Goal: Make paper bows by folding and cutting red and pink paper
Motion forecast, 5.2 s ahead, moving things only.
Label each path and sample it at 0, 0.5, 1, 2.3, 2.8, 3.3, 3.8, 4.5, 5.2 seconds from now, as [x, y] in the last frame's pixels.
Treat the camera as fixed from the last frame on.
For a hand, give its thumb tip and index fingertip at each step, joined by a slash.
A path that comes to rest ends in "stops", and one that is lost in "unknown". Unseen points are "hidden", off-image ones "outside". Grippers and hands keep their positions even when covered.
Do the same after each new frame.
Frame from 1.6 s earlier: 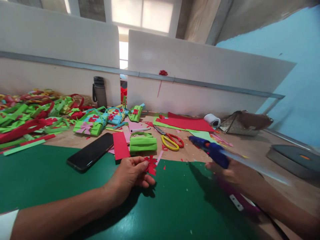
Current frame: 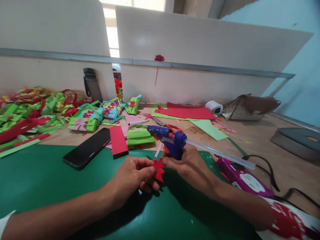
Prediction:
red paper bow: [158, 169] [153, 161] [145, 151] [145, 151] [145, 152] [145, 152] [146, 152] [145, 151] [151, 160]
blue hot glue gun: [171, 140] [181, 138] hidden [170, 169] [171, 170] [171, 167] [170, 170] [171, 169] [191, 160]
left hand: [161, 167]/[160, 173] [153, 159]/[151, 163] [145, 150]/[144, 152] [144, 150]/[145, 153] [145, 151]/[145, 153] [145, 150]/[145, 152] [146, 150]/[145, 152] [145, 149]/[143, 151] [152, 158]/[150, 161]
right hand: [164, 158]/[167, 161] [172, 155]/[173, 154] unknown

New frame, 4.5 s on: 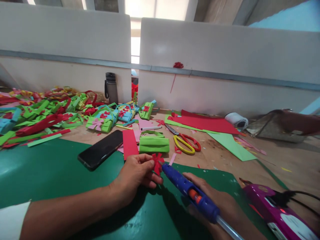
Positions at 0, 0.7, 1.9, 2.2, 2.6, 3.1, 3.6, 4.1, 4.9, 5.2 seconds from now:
red paper bow: [158, 163] [165, 174] [167, 182] [166, 183] [166, 183] [166, 182] [169, 184] [171, 191] [171, 183] [172, 184]
blue hot glue gun: [192, 193] [221, 189] stops
left hand: [159, 161]/[156, 162] [165, 172]/[163, 175] [170, 179]/[168, 182] [172, 181]/[169, 185] [172, 182]/[169, 186] [172, 179]/[168, 183] [173, 181]/[171, 185] [174, 183]/[176, 194] [173, 179]/[177, 196] [175, 181]/[176, 194]
right hand: [193, 203]/[181, 175] [216, 182]/[202, 165] [175, 179]/[168, 181] [176, 180]/[170, 183] [176, 184]/[170, 183] [179, 185]/[166, 179] [177, 179]/[170, 175] [174, 180]/[168, 163] [174, 175]/[172, 163] [175, 183]/[171, 163]

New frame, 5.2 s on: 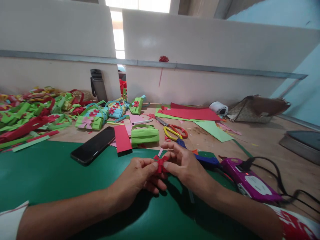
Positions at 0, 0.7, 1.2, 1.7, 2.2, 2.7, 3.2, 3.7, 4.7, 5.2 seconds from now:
red paper bow: [161, 165] [160, 169] [160, 171] [121, 154] [109, 151] [109, 150] [121, 137] [124, 133] hidden hidden
left hand: [163, 162]/[165, 172] [166, 169]/[161, 170] [164, 169]/[160, 170] [124, 151]/[120, 148] [107, 147]/[107, 147] [108, 145]/[110, 130] [119, 135]/[119, 128] [97, 117]/[93, 112] [147, 142]/[147, 136] [145, 146]/[147, 138]
right hand: [163, 163]/[160, 148] [165, 168]/[159, 151] [164, 168]/[158, 151] [160, 160]/[157, 147] [155, 154]/[149, 142] [145, 147]/[137, 147] [123, 134]/[117, 132] [127, 134]/[120, 127] [140, 112]/[141, 111] [138, 108]/[139, 108]

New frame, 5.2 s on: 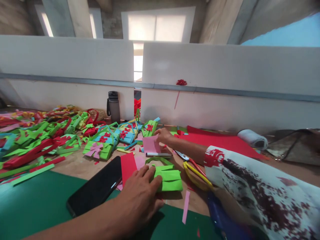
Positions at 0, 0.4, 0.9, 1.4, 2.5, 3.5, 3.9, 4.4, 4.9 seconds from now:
blue hot glue gun: [221, 217] [221, 217] [219, 215] [216, 213] [224, 196] stops
pink paper square: [151, 145] [163, 147] outside outside outside outside outside outside outside
left hand: [161, 203]/[163, 186] [156, 166]/[152, 166] outside/[163, 217] outside/[166, 230] outside/[164, 216] unknown
right hand: [151, 135]/[152, 134] [166, 139]/[165, 136] outside outside/[228, 232] outside outside outside outside outside

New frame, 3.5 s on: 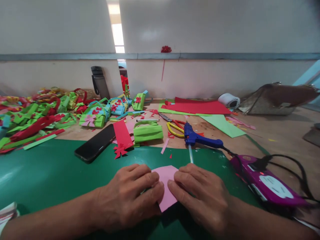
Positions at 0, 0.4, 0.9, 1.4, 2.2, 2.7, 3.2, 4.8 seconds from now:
pink paper square: [166, 187] [161, 183] [160, 180] [156, 180] [157, 178] [155, 179] [156, 180] [159, 180]
left hand: [163, 210]/[163, 191] [153, 196]/[153, 205] [157, 200]/[156, 208] [150, 190]/[148, 203] [142, 178]/[148, 170] [157, 206]/[167, 197] [155, 207]/[165, 195] unknown
right hand: [183, 193]/[168, 188] [176, 186]/[176, 200] [177, 189]/[171, 200] [174, 187]/[169, 197] [169, 175]/[167, 180] [167, 173]/[162, 180] [167, 175]/[168, 184] [172, 190]/[172, 179]

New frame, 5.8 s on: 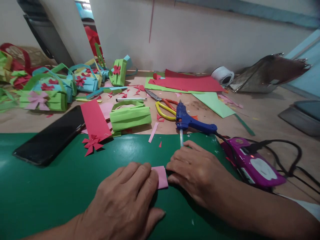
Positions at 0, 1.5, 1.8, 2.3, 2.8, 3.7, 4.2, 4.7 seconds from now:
pink paper square: [156, 177] [149, 184] [146, 182] [148, 185] [152, 178] [139, 180] stops
left hand: [161, 203]/[157, 179] [160, 176]/[150, 189] [157, 173]/[145, 186] [161, 174]/[148, 187] [146, 187]/[148, 185] unknown
right hand: [169, 171]/[173, 180] [174, 169]/[175, 180] [179, 171]/[175, 182] [173, 169]/[174, 182] [173, 162]/[172, 173] [153, 202]/[154, 183] [157, 194]/[151, 187] [156, 233]/[154, 189]

